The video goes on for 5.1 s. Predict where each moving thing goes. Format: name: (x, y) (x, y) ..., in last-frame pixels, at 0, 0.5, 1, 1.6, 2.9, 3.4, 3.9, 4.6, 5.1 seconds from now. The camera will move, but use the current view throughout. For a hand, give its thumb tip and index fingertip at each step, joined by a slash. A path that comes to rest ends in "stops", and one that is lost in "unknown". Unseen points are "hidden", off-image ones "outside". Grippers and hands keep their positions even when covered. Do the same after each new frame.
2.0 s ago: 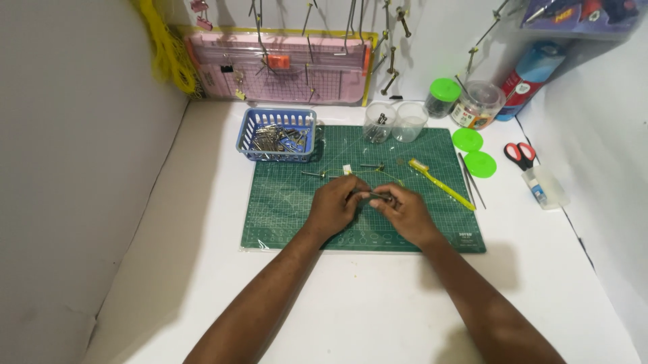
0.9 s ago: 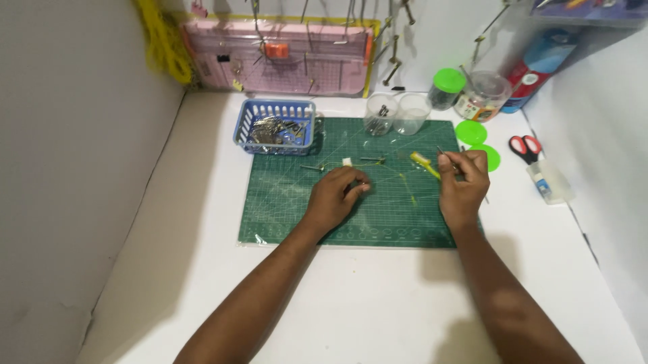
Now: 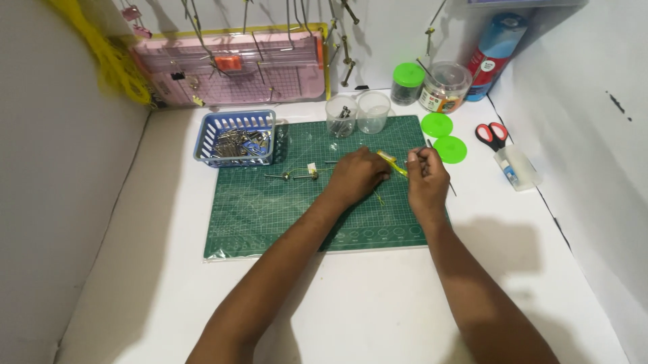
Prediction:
yellow thread strung with bolts: (315, 176) (326, 163) (313, 166) (309, 166) (316, 168) (312, 175) (329, 176) (323, 174) (323, 175)
long metal bolt: (421, 162) (411, 160) (412, 162) hidden (383, 173) stops
left hand: (386, 177)/(386, 173) (287, 175)/(290, 160) (270, 173)/(272, 167) (263, 171)/(268, 162) (291, 175)/(291, 171) (278, 178)/(278, 173) (319, 171)/(322, 165) (310, 172)/(309, 166) (310, 172)/(308, 165)
right hand: (410, 155)/(409, 156) (399, 154)/(403, 157) (401, 156)/(402, 157) (346, 196)/(366, 180) (369, 176)/(382, 178) stops

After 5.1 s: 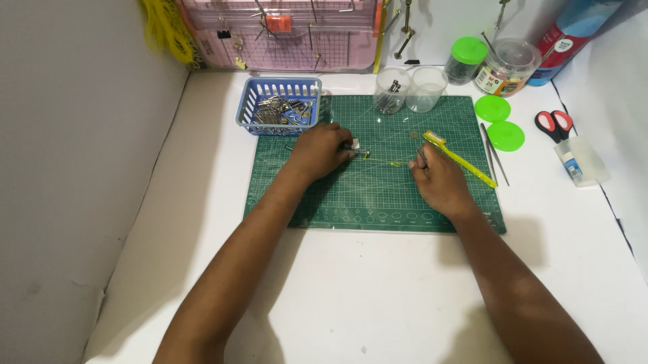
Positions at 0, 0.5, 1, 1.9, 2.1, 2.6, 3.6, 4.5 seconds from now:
yellow thread strung with bolts: (364, 156) (346, 159) (343, 156) (360, 159) (385, 164) (333, 157) stops
long metal bolt: (423, 158) hidden hidden (441, 152) (447, 151) (441, 154) (429, 152) (404, 160)
left hand: (349, 152)/(348, 144) (294, 158)/(301, 141) (283, 157)/(291, 150) (339, 164)/(346, 151) (370, 165)/(377, 152) (382, 173)/(392, 166) (386, 159)/(389, 151) (400, 164)/(396, 159)
right hand: (410, 163)/(424, 166) (411, 165)/(424, 166) (409, 164)/(423, 168) (448, 145)/(441, 157) (435, 145)/(435, 149) (432, 149)/(440, 136) (431, 151)/(425, 142) (415, 160)/(415, 152)

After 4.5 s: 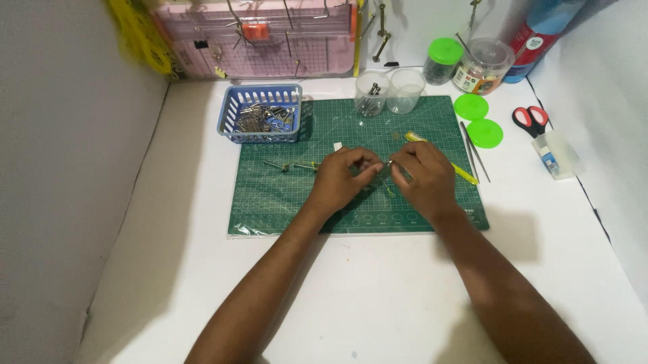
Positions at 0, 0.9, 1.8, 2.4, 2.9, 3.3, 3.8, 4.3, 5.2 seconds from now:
yellow thread strung with bolts: (313, 166) (313, 166) (350, 159) (361, 154) stops
long metal bolt: (384, 166) (359, 158) (359, 141) (362, 149) (364, 152) stops
left hand: (381, 170)/(376, 165) (353, 164)/(349, 157) (350, 145)/(358, 135) (353, 154)/(360, 145) (356, 156)/(363, 147) stops
right hand: (395, 165)/(394, 158) (373, 185)/(383, 169) (377, 173)/(384, 166) (383, 161)/(382, 153) (380, 158)/(379, 150) (380, 156)/(379, 148) (381, 156)/(382, 147) (379, 160)/(378, 152) (378, 159)/(377, 152)

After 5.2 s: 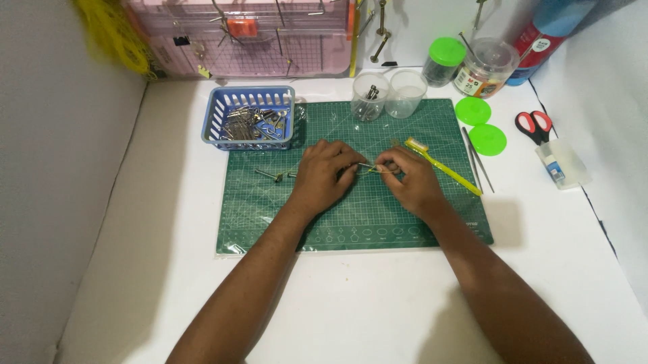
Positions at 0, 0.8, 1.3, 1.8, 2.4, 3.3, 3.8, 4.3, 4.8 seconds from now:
left hand: (355, 169)/(362, 162) (361, 170)/(367, 163) (359, 169)/(363, 160) (358, 170)/(364, 161) (356, 171)/(368, 161) (360, 167)/(368, 155) stops

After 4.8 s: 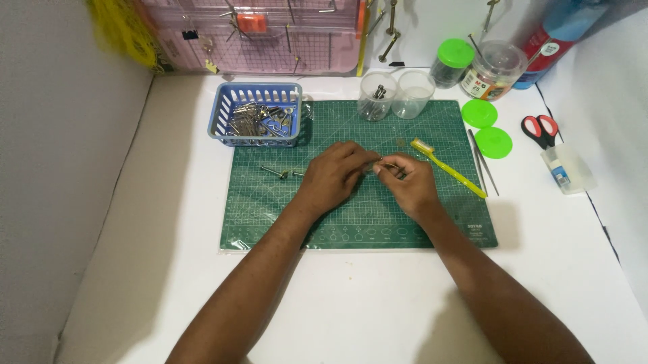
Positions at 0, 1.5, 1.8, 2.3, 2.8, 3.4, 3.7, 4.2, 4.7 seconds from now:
small brownish washer: (400, 142) (401, 143) (401, 143) (392, 132) (380, 156) (374, 155) (379, 156) stops
right hand: (375, 171)/(375, 166) (400, 147)/(405, 142) (403, 145)/(410, 139) (392, 139)/(398, 132) (384, 158)/(383, 151) (381, 160)/(375, 151) (385, 158)/(382, 151) (384, 159)/(376, 153) (386, 157)/(377, 155)

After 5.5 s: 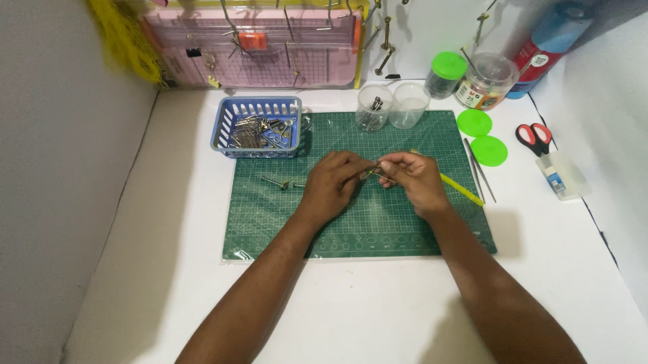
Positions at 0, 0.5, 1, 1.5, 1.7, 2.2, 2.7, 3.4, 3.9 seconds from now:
small silver nut: (422, 178) (422, 178) (422, 178) (422, 178) (421, 179) (420, 176) (419, 177) (388, 160) (379, 163)
right hand: (385, 165)/(380, 162) (382, 167)/(378, 160) (385, 166)/(381, 156) (427, 180)/(425, 170) (423, 184)/(423, 175) (424, 182)/(423, 178) (424, 181)/(429, 180) (390, 166)/(388, 157) (382, 168)/(380, 162)

